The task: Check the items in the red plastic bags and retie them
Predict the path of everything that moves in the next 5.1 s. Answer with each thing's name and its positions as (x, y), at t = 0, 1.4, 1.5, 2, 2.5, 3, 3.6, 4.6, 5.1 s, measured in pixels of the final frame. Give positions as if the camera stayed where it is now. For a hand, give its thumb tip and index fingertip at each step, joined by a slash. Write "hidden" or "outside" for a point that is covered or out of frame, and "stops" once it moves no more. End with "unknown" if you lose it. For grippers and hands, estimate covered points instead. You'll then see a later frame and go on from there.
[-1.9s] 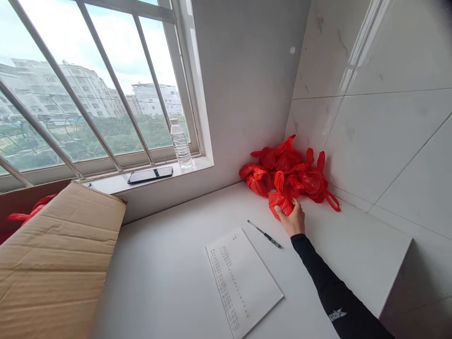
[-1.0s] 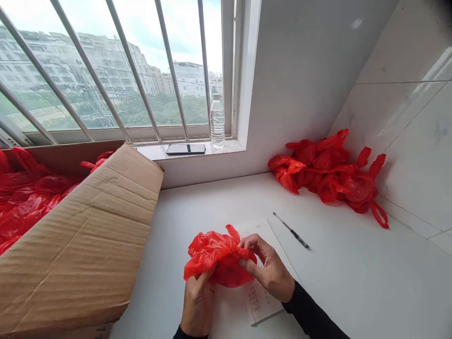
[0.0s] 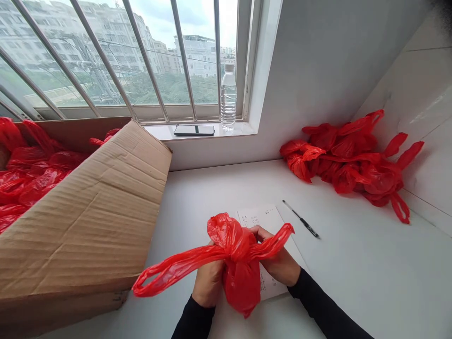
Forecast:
red plastic bag with small items: (237, 262) (233, 243) (232, 240) (231, 243) (217, 249) (216, 249) (229, 268) (223, 277) (221, 276)
left hand: (233, 247)/(235, 245) (206, 242)/(209, 240) (197, 240)/(199, 235) (187, 240)/(191, 235) (191, 247)/(193, 246) (216, 265)/(188, 236) (201, 293)/(206, 268) (200, 295)/(196, 272) (195, 310)/(184, 284)
right hand: (244, 252)/(246, 244) (271, 224)/(267, 226) (278, 219)/(273, 219) (280, 220)/(277, 220) (240, 249)/(236, 251) (245, 262)/(255, 272) (248, 255)/(233, 234) (247, 254)/(238, 254) (247, 258)/(228, 250)

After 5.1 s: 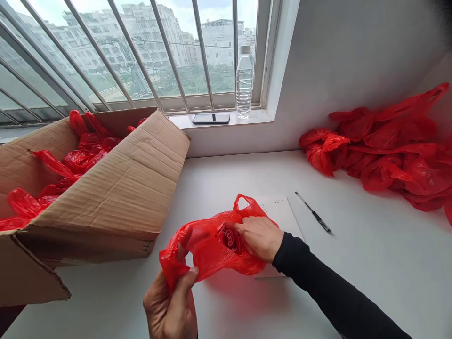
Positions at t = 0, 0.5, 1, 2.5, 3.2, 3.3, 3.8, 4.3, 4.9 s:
red plastic bag with small items: (220, 245) (218, 249) (215, 251) (230, 234) (241, 224) (243, 228) (232, 237) (229, 223) (238, 216)
left hand: (192, 262)/(186, 242) (200, 261)/(188, 249) (196, 270)/(184, 262) (180, 206)/(197, 233) (268, 244)/(267, 240) (259, 240)/(261, 229) (247, 197)/(245, 238) (248, 198)/(250, 208) (228, 190)/(246, 176)
right hand: (247, 237)/(231, 227) (243, 236)/(241, 234) (243, 235)/(233, 233) (277, 178)/(273, 172) (245, 212)/(226, 200) (245, 209)/(226, 198) (246, 202)/(238, 183) (256, 190)/(248, 179) (243, 187)/(235, 189)

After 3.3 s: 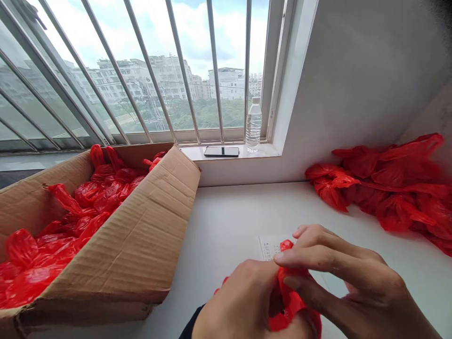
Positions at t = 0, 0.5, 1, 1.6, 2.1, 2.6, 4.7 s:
red plastic bag with small items: (291, 301) (285, 318) (275, 294) (276, 278) (268, 273) (257, 272) (233, 256)
left hand: (310, 318)/(305, 297) (297, 264)/(299, 320) (294, 262)/(294, 273) (260, 241)/(283, 230) (244, 229)/(254, 221) (232, 207)/(225, 229) (215, 202)/(214, 222)
right hand: (290, 275)/(277, 268) (289, 265)/(277, 239) (300, 251)/(285, 233) (278, 240)/(266, 239) (292, 243)/(292, 247) (297, 251)/(314, 269) (288, 320)/outside

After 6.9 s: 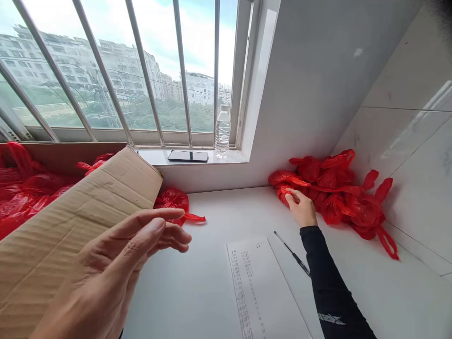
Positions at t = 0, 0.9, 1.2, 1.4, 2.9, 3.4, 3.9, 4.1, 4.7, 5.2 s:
red plastic bag with small items: (288, 189) (228, 272) (225, 265) (223, 252) (226, 254) (230, 251) (258, 247) (239, 249) (235, 239) (240, 254)
left hand: (168, 227)/(174, 218) (234, 237)/(238, 245) (226, 228)/(233, 224) (219, 228)/(225, 225) (203, 231)/(199, 226) (191, 218)/(189, 221) (240, 246)/(234, 235) (213, 220)/(210, 226) (198, 213)/(199, 222) (213, 221)/(205, 211)
right hand: (287, 195)/(286, 191) (275, 212)/(261, 200) (240, 233)/(240, 202) (245, 219)/(255, 193) (261, 222)/(264, 236) (262, 215)/(262, 221) (259, 216)/(259, 222) (261, 222)/(270, 228) (261, 216)/(265, 223) (270, 256)/(280, 267)

